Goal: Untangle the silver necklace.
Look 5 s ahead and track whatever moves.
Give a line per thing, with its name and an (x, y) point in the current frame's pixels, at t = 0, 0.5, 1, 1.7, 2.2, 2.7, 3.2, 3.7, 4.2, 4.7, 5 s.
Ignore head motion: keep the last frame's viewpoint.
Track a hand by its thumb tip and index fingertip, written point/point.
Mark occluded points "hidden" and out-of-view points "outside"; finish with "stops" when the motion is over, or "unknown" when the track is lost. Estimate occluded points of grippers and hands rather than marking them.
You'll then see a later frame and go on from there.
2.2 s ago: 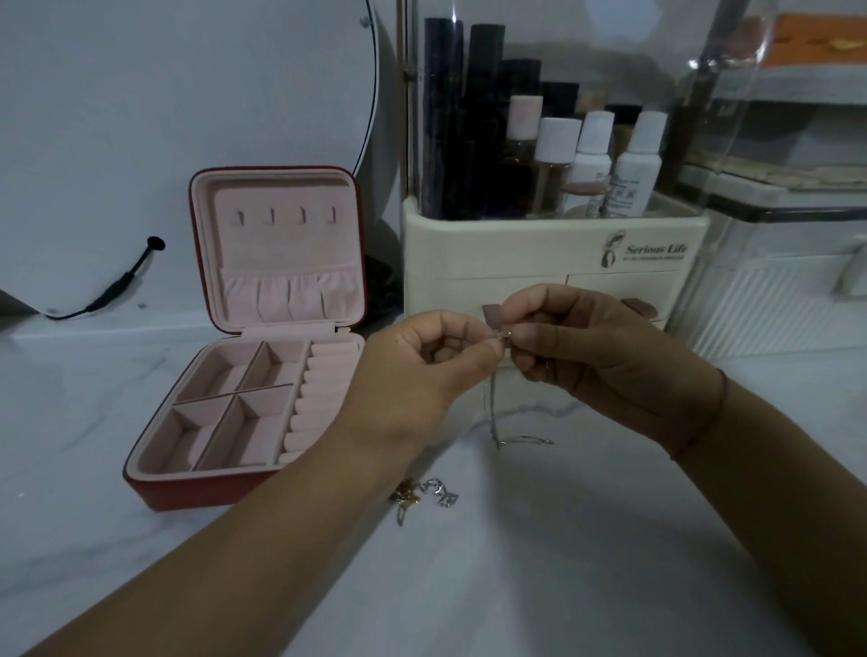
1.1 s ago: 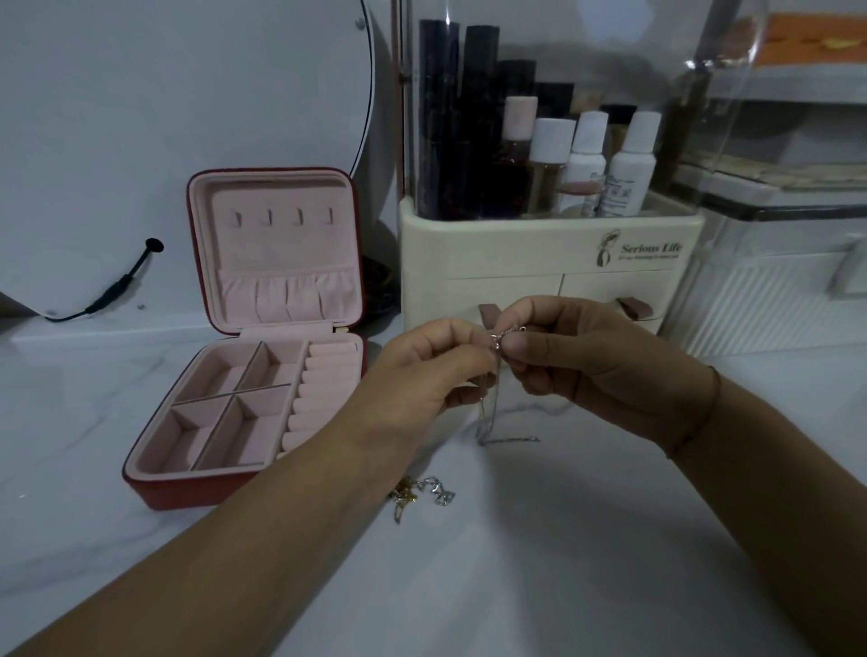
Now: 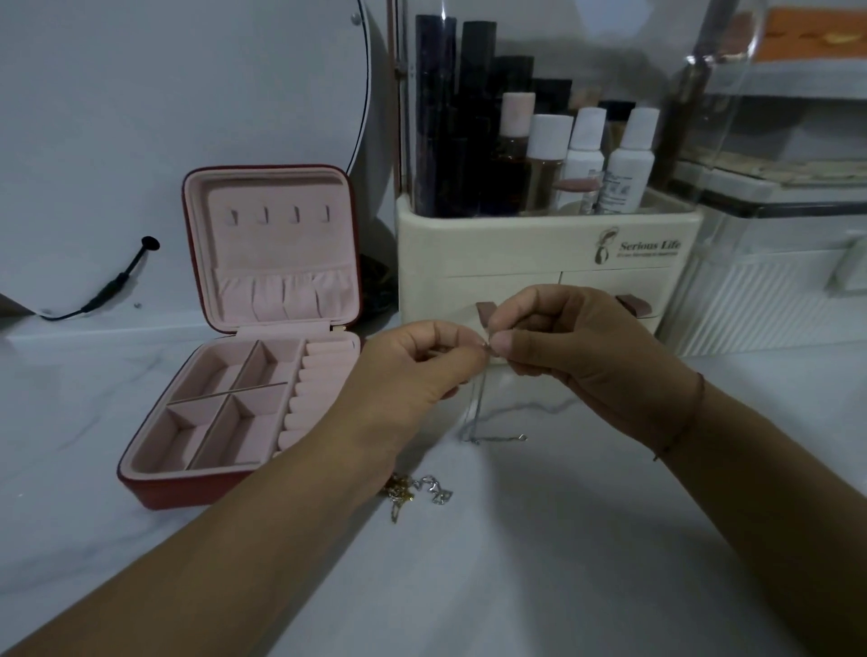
silver chain necklace: (482, 378) (483, 376) (497, 373) (496, 358) (498, 331) (497, 336) (518, 345) (497, 369) (483, 367) (488, 356) (489, 358)
left hand: (487, 351)/(492, 351) (479, 344)/(490, 351) (487, 335)/(501, 364) (471, 343)/(482, 354) (427, 302)/(434, 305) (461, 313)/(443, 332) (486, 339)/(490, 325) (490, 345)/(497, 344) (490, 343)/(496, 347) (483, 343)/(501, 337) (498, 353)/(506, 354)
right hand: (484, 354)/(490, 338) (480, 354)/(482, 356) (504, 346)/(491, 364) (517, 305)/(507, 321) (519, 325)/(507, 334) (533, 304)/(521, 313) (519, 307)/(488, 317) (496, 315)/(468, 318) (504, 321)/(469, 316) (515, 318)/(489, 316) (512, 320)/(487, 320)

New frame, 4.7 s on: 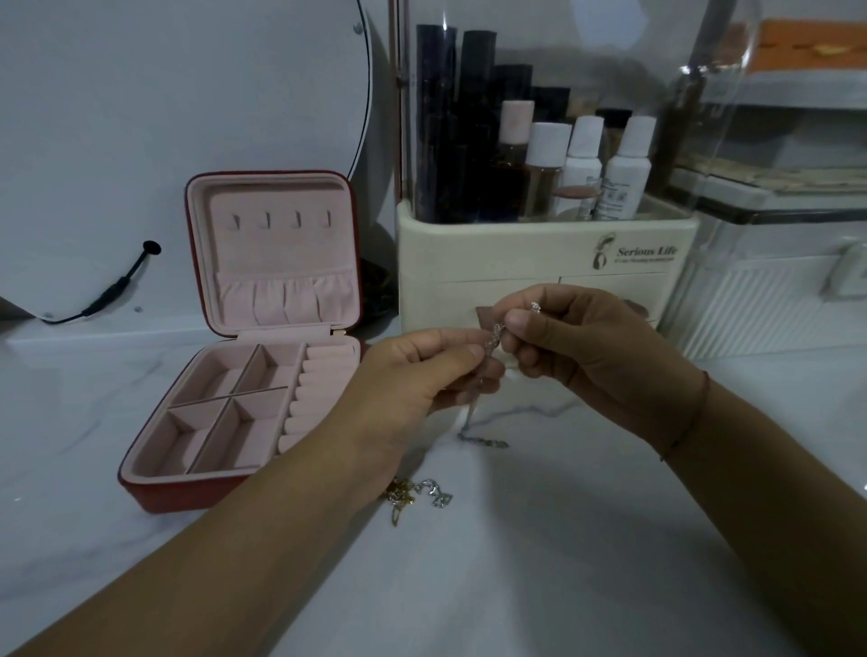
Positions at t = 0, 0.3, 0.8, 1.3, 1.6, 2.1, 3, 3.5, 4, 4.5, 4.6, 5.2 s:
silver chain necklace: (488, 360) (489, 363) (483, 380) (485, 373) (484, 375) (477, 378) (496, 377) (492, 372) (508, 325) stops
left hand: (483, 348)/(501, 342) (498, 357)/(505, 359) (491, 342)/(503, 369) (494, 346)/(506, 355) (489, 355)/(498, 356) (484, 355)/(488, 354) (491, 357)/(502, 362) (493, 355)/(499, 367) (426, 313)/(435, 310) (425, 306)/(412, 315) (413, 309)/(399, 322) (424, 301)/(401, 326)
right hand: (514, 323)/(489, 320) (511, 325)/(486, 325) (499, 352)/(482, 342) (508, 336)/(490, 329) (505, 344)/(493, 337) (497, 364)/(481, 345) (503, 355)/(493, 346) (498, 339)/(496, 351) (536, 296)/(538, 301) (547, 278)/(540, 294) (543, 279)/(540, 294) (538, 281)/(530, 293)

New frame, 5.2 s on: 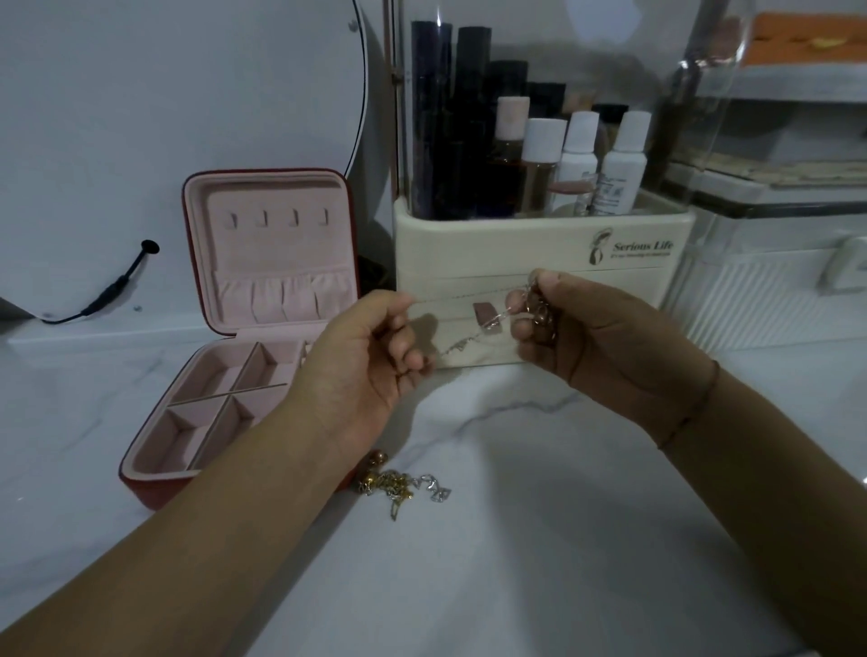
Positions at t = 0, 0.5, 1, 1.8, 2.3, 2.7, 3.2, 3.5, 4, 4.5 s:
silver chain necklace: (504, 318) (520, 319) (501, 335) (510, 354) (511, 379) (495, 378) (488, 378) stops
left hand: (421, 297)/(398, 322) (488, 360)/(489, 356) (453, 349)/(446, 365) (481, 351)/(498, 360) (504, 354)/(512, 348) (501, 363)/(498, 357) (472, 350)/(497, 370) (494, 347)/(503, 366) (484, 351)/(487, 361) (485, 360)/(484, 360)
right hand: (534, 276)/(527, 288) (534, 283)/(532, 284) (529, 311)/(531, 314) (539, 311)/(520, 318) (505, 334)/(488, 336) (511, 325)/(487, 332) (501, 338)/(486, 333) (503, 346)/(481, 335) (507, 323)/(494, 326) (506, 329)/(492, 338)

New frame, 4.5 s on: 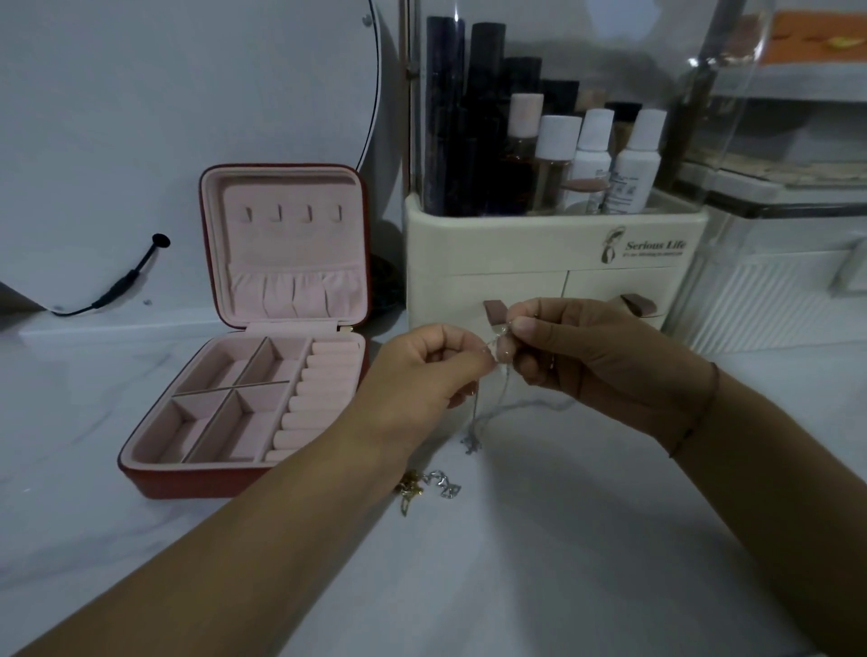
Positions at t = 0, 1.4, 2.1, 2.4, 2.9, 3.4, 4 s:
silver chain necklace: (496, 375) (503, 296) (525, 318) (534, 314) (499, 361) stops
left hand: (496, 357)/(496, 357) (418, 272)/(424, 292) (453, 303)/(462, 311) (460, 318)/(468, 318) (499, 342)/(505, 333) (487, 346)/(494, 348) (494, 346)/(500, 346)
right hand: (518, 326)/(504, 336) (550, 286)/(558, 294) (567, 268)/(561, 272) (556, 270)/(552, 274) (513, 327)/(489, 321) (499, 345)/(484, 324) (521, 333)/(487, 316)

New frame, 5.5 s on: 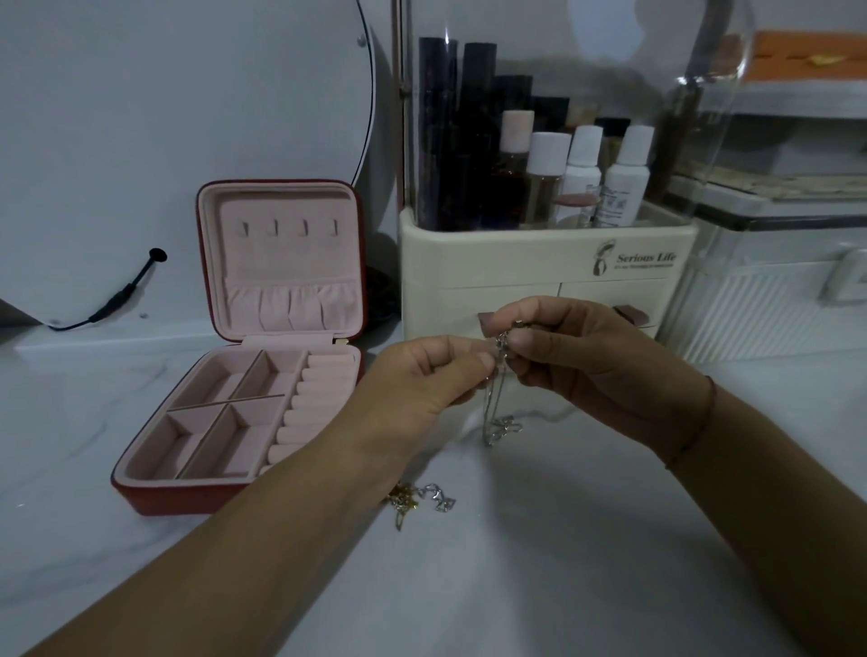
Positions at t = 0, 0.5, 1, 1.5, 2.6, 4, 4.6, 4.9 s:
silver chain necklace: (497, 377) (502, 379) (504, 378) (493, 376) (490, 379) (492, 376) (509, 328) (507, 336)
left hand: (490, 357)/(507, 358) (501, 356)/(511, 365) (499, 380)/(510, 364) (495, 356)/(500, 367) (494, 363)/(494, 370) (474, 359)/(484, 365) (426, 298)/(422, 318) (428, 291)/(439, 312)
right hand: (515, 345)/(486, 330) (516, 344)/(485, 330) (521, 341)/(496, 324) (516, 349)/(493, 333) (498, 346)/(501, 345) (504, 349)/(509, 356) (529, 343)/(533, 332) (535, 332)/(555, 337)

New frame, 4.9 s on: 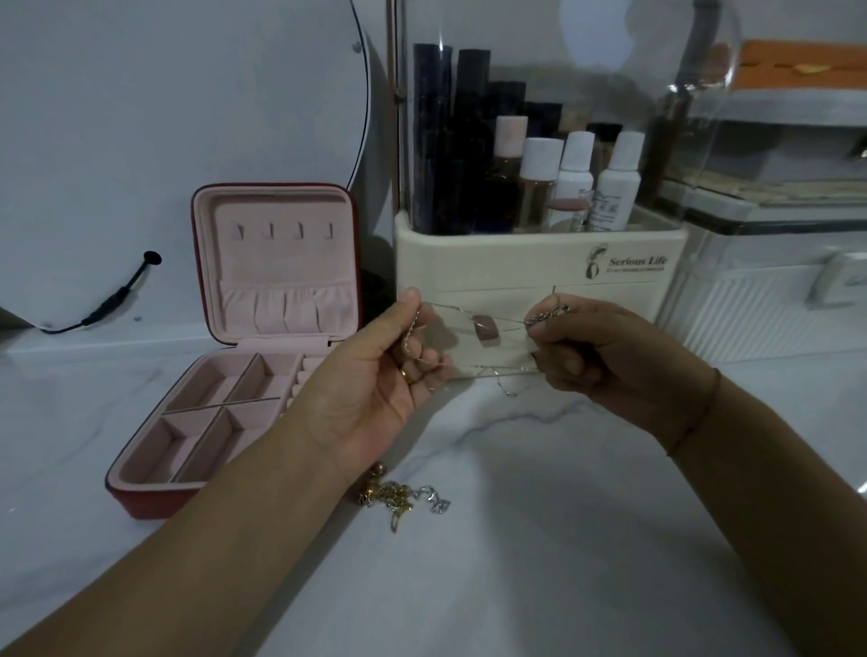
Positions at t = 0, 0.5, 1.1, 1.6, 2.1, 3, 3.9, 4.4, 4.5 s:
silver chain necklace: (501, 339) (525, 336) (487, 392) (490, 384) (493, 386) (484, 383) stops
left hand: (423, 294)/(433, 315) (445, 315)/(456, 342) (485, 359)/(493, 345) (474, 363)/(489, 358) (487, 366)/(494, 364) (487, 359)/(492, 353) (479, 368)/(488, 374) (484, 361)/(492, 360) (483, 362)/(488, 356)
right hand: (529, 334)/(548, 339) (565, 304)/(559, 297) (507, 358)/(484, 342) (518, 343)/(497, 327) (501, 350)/(494, 334) (502, 348)/(484, 333) (498, 362)/(480, 346) (488, 363)/(482, 349) (490, 365)/(472, 352)

